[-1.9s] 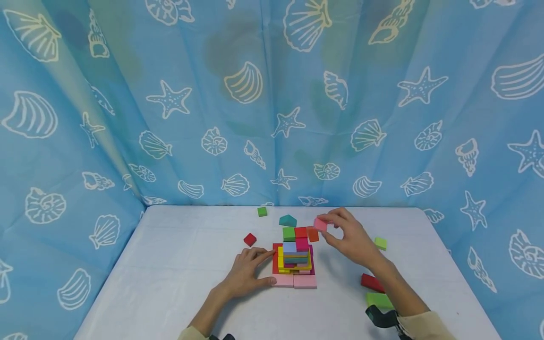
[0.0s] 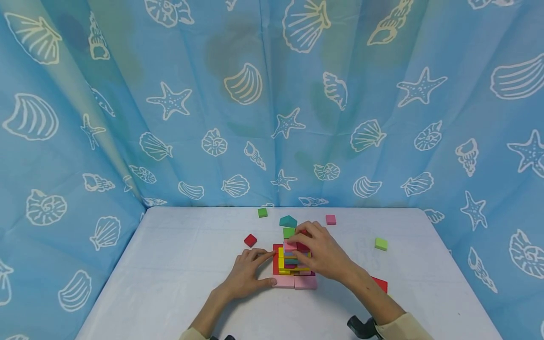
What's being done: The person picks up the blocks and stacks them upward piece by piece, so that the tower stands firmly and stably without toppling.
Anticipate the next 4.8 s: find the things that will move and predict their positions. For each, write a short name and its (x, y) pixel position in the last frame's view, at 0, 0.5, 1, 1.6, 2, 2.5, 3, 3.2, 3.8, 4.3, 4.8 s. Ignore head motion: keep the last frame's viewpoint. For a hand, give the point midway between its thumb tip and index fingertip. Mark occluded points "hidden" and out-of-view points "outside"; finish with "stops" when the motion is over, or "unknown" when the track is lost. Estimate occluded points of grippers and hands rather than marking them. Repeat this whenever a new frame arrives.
lime green square block: (381, 244) (381, 244) (381, 243) (381, 243) (363, 239) (325, 228) (304, 230) stops
right hand: (293, 246) (316, 231) (364, 231) (379, 242) (361, 238) (325, 228) (305, 231) (305, 231) (311, 223) (336, 224) (330, 244)

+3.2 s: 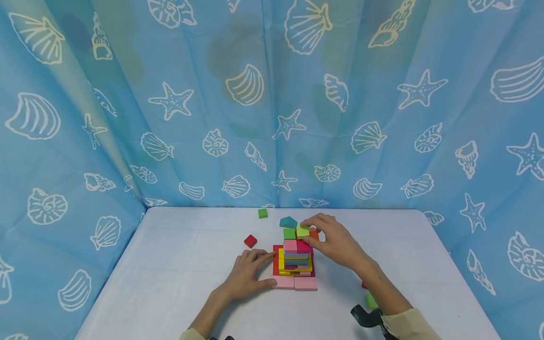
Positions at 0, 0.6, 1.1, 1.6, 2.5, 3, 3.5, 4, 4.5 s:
pink square block: (330, 220) (330, 220) (330, 220) (330, 220) (330, 223) (307, 210) (289, 230) stops
right hand: (305, 231) (311, 224) (336, 225) (330, 245) (334, 221) (310, 210) (292, 230) stops

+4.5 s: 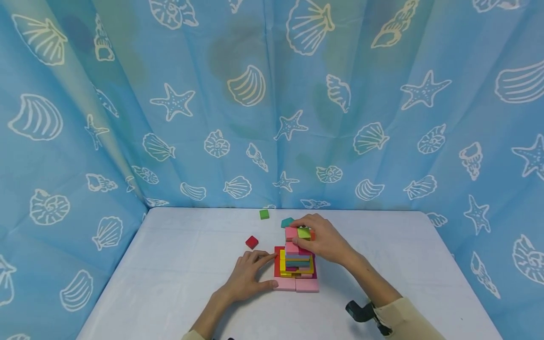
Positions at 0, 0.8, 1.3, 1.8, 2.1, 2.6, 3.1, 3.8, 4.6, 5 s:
magenta square block: (303, 250) (303, 250) (303, 250) (303, 250) (303, 250) (303, 250) (312, 305) (308, 250) stops
right hand: (294, 232) (295, 232) (312, 233) (311, 239) (316, 243) (319, 308) (315, 299) (311, 249) stops

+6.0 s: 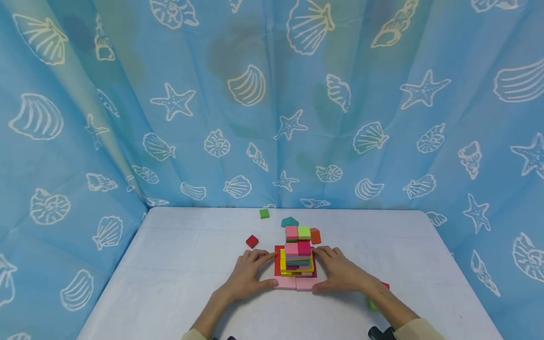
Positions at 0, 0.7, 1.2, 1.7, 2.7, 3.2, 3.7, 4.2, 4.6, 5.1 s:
red square block: (252, 241) (252, 241) (253, 240) (278, 235) (292, 247) stops
left hand: (282, 263) (257, 240) (261, 237) (282, 235) (298, 247) (300, 246) (303, 245) (305, 245) (298, 246) (293, 246)

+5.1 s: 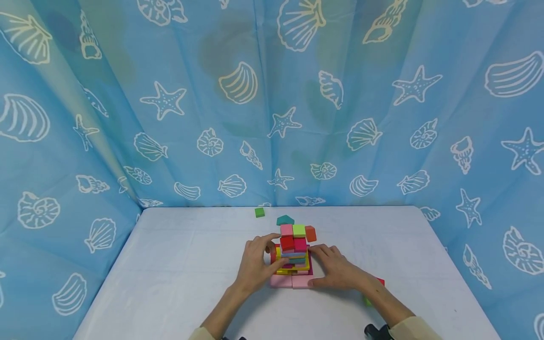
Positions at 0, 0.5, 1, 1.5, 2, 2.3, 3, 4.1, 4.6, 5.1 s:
green square block: (259, 212) (259, 212) (259, 212) (259, 212) (261, 213) (266, 214) (301, 242) stops
left hand: (289, 244) (287, 242) (268, 216) (262, 211) (263, 212) (268, 212) (302, 244) (303, 244) (300, 240) (276, 254)

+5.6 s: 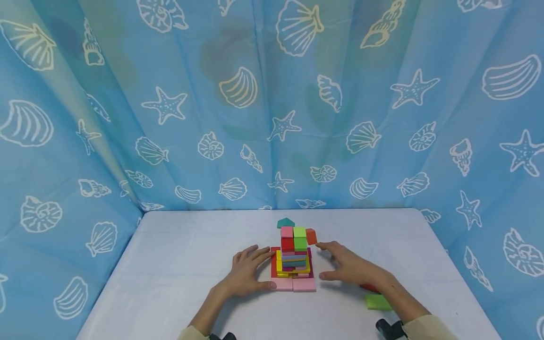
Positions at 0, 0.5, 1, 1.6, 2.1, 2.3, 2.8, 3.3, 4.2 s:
long red rectangular block: (369, 287) (371, 284) (352, 273) (303, 221) (298, 226) (297, 228) stops
right hand: (320, 258) (372, 277) (352, 266) (307, 214) (299, 219) (298, 221) (294, 222) (296, 219) (372, 281)

